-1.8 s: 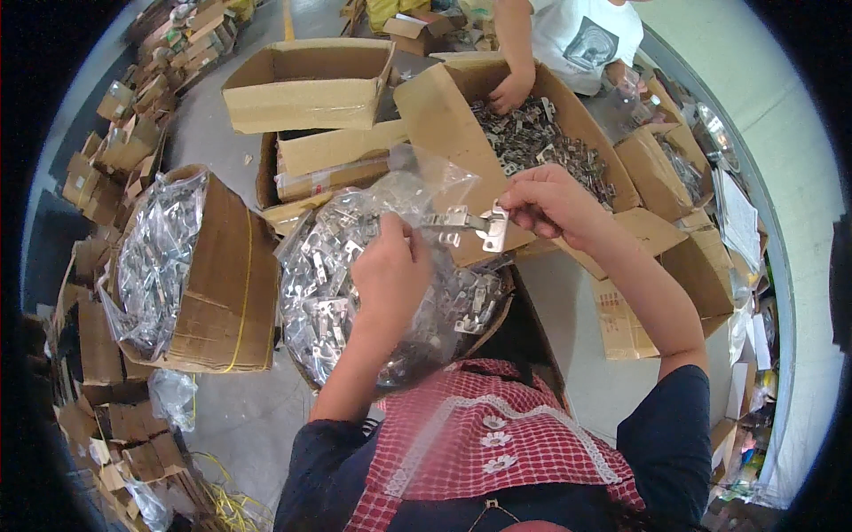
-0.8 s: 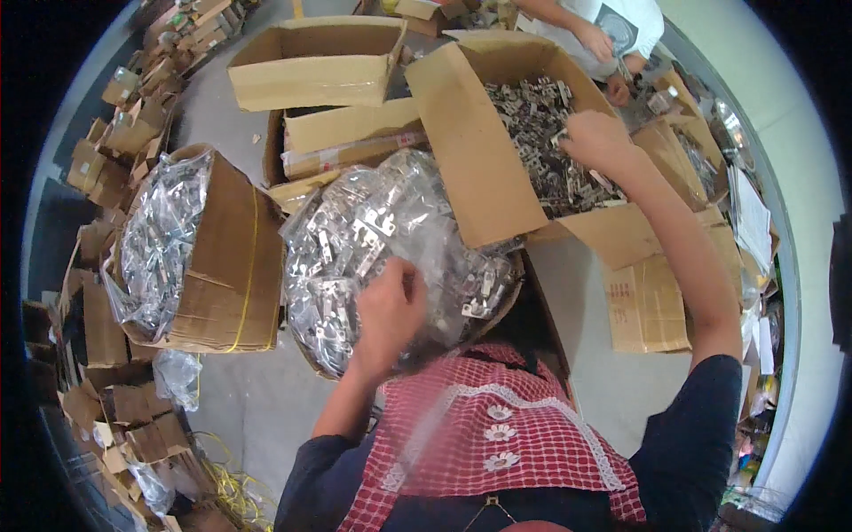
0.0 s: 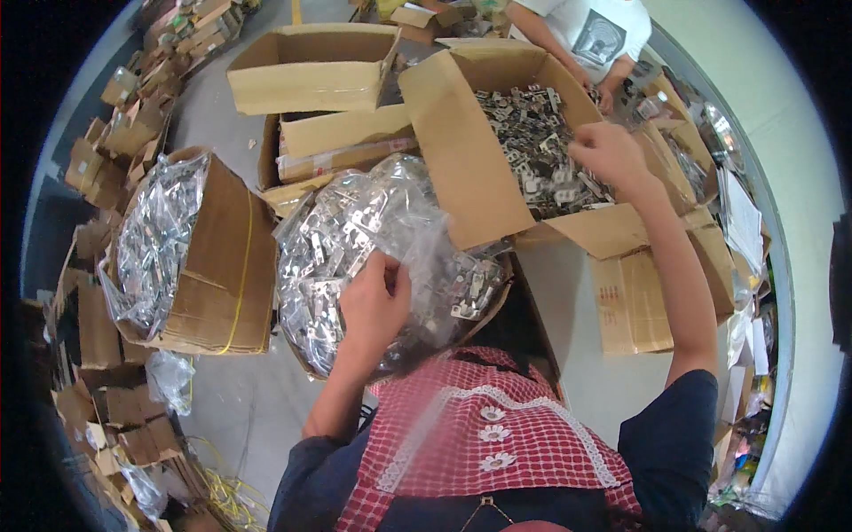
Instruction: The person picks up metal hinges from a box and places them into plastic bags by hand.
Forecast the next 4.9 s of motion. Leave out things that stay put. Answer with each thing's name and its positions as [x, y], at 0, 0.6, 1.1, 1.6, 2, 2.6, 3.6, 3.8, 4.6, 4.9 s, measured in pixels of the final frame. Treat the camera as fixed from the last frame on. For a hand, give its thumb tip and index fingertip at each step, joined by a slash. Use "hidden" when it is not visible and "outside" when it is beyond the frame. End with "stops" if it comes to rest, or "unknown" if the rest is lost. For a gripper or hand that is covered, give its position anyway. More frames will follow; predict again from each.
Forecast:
clear zip plastic bag: [419, 250] [416, 249] [407, 258] [414, 267] [417, 264] [421, 264] [419, 260] [420, 257] [409, 264] [412, 270]
silver metal hinge: hidden hidden [453, 285] [423, 261] [419, 252] hidden hidden hidden hidden hidden
silver metal hinge: hidden hidden hidden hidden hidden hidden hidden [560, 152] [506, 210] [443, 292]
left hand: [402, 271]/[392, 271] [393, 275]/[383, 274] [390, 274]/[379, 275] [416, 292]/[410, 289] [409, 287]/[403, 283] [414, 281]/[403, 278] [402, 289]/[394, 283] [400, 292]/[392, 288] [392, 287]/[380, 285] [387, 285]/[375, 284]
right hand: [580, 142]/[584, 143] [572, 199]/[572, 193] [480, 283]/[476, 283] [439, 252]/[438, 253] [439, 266]/[438, 268] [421, 273]/[421, 269] [566, 167]/[568, 161] [571, 183]/[574, 172] [547, 196]/[546, 201] [458, 291]/[462, 299]

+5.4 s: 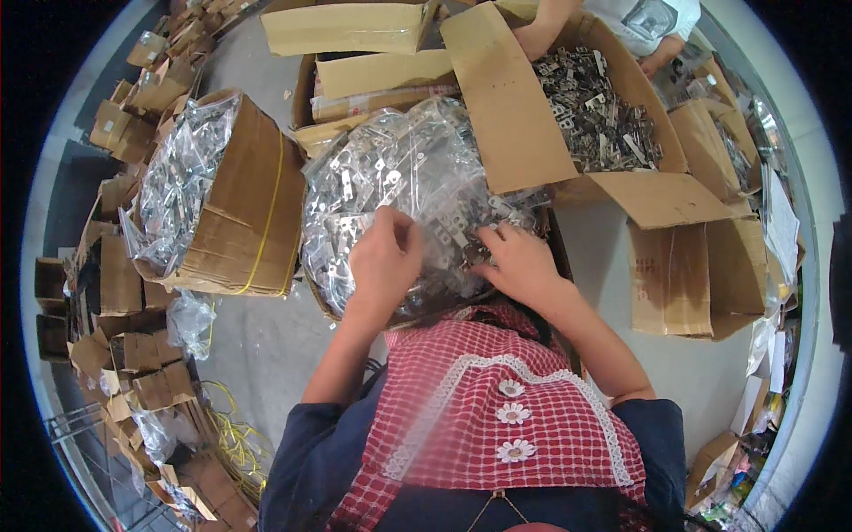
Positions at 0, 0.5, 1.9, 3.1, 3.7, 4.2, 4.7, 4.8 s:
clear zip plastic bag: [442, 213] [441, 206] [463, 208] [393, 252] hidden hidden hidden hidden
silver metal hinge: [466, 246] [462, 268] hidden hidden hidden hidden hidden hidden
clear zip plastic bag: hidden hidden hidden hidden hidden [692, 253] [743, 212] [731, 226]
left hand: [416, 228]/[404, 227] [412, 231]/[403, 229] [443, 236]/[453, 223] [330, 205]/[324, 191] [164, 183]/[158, 183] [301, 154]/[306, 150] [349, 147]/[353, 131] [406, 147]/[410, 125]
right hand: [477, 268]/[485, 236] [485, 284]/[491, 275] [509, 221]/[500, 201] [483, 208]/[483, 191] [729, 225]/[727, 228] [669, 264]/[670, 267] [751, 230]/[745, 226] [742, 234]/[737, 234]

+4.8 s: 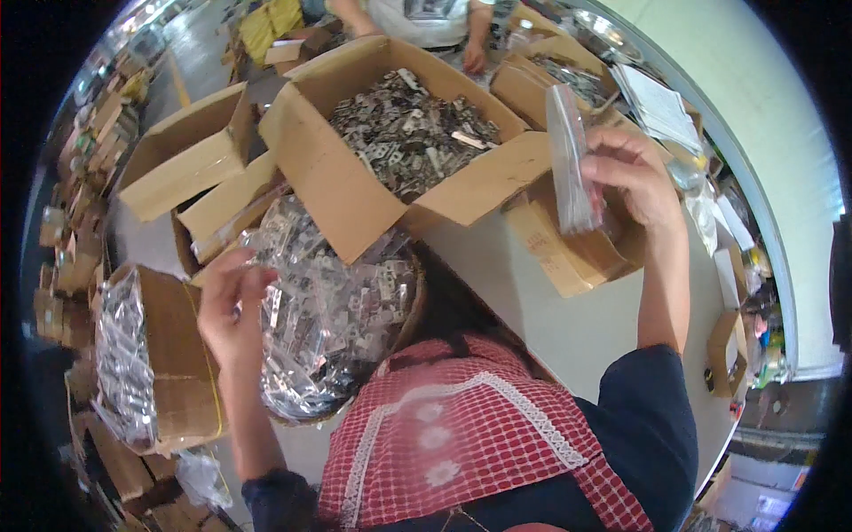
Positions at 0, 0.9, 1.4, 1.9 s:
clear zip plastic bag: [570, 160] [362, 306] [312, 315] [305, 316]
left hand: [249, 276]/[244, 256] [386, 303]/[392, 314] [326, 306]/[325, 306] [324, 317]/[323, 317]
right hand: [585, 160]/[583, 163] [400, 324]/[406, 319] [344, 302]/[350, 292] [334, 315]/[329, 300]

